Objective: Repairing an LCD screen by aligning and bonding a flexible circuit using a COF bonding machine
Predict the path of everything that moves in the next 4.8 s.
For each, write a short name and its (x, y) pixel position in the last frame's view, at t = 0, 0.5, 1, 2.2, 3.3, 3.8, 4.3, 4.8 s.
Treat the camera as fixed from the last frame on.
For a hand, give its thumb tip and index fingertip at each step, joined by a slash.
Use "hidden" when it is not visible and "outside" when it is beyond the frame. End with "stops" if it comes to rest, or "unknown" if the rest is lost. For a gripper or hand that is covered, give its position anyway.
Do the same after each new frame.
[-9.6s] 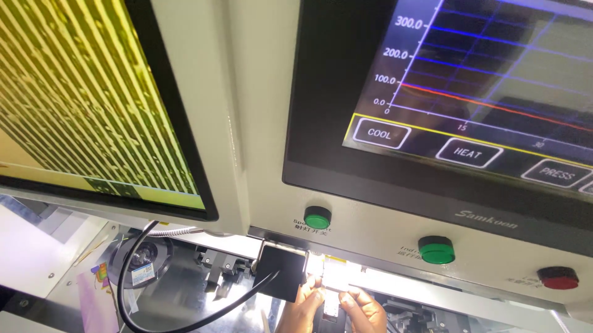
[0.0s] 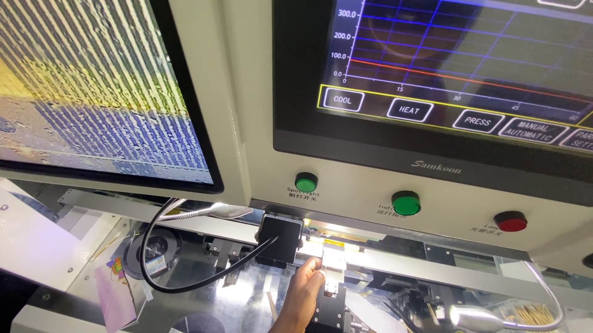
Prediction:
metal clamp holder with yellow flexible circuit: (333, 260) (334, 260) (335, 301) (334, 312) (333, 261) stops
left hand: (322, 276)/(321, 280) (326, 269)/(319, 284) (320, 309)/(314, 317) (326, 331)/(324, 322) (321, 277)/(321, 288) (321, 277)/(330, 284) (322, 276)/(330, 283) (322, 277)/(325, 286)

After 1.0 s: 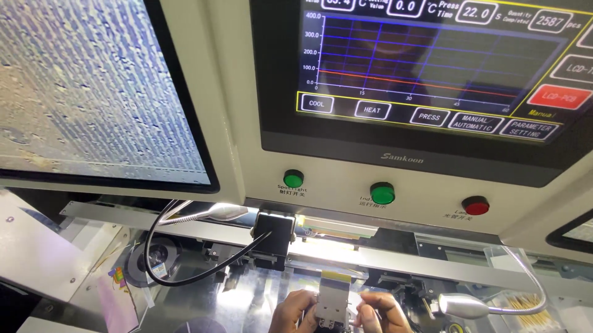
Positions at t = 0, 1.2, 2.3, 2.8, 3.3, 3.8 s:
metal clamp holder with yellow flexible circuit: (334, 297) (333, 306) (330, 259) stops
left hand: (319, 305)/(314, 314) (325, 323)/(323, 317) (320, 274)/(320, 285) (320, 274)/(328, 280) (320, 273)/(328, 280) (320, 274)/(324, 283)
right hand: (365, 307)/(362, 299) (354, 293)/(353, 296) (339, 277)/(332, 273) stops

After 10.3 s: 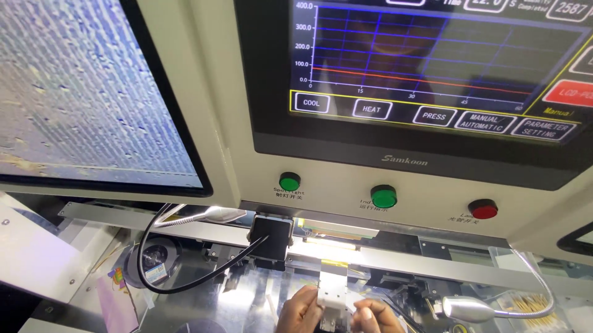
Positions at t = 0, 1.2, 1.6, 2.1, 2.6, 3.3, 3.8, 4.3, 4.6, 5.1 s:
metal clamp holder with yellow flexible circuit: (333, 287) (333, 309) (333, 310) (333, 310) (333, 309) (332, 265) (332, 257) stops
left hand: (321, 297)/(333, 301) (314, 328)/(328, 325) (315, 329)/(327, 326) (316, 325)/(325, 325) (317, 328)/(328, 322) (323, 277)/(344, 269) (322, 269)/(334, 274) (321, 268)/(324, 279) (321, 267)/(322, 279) (322, 269)/(330, 276)

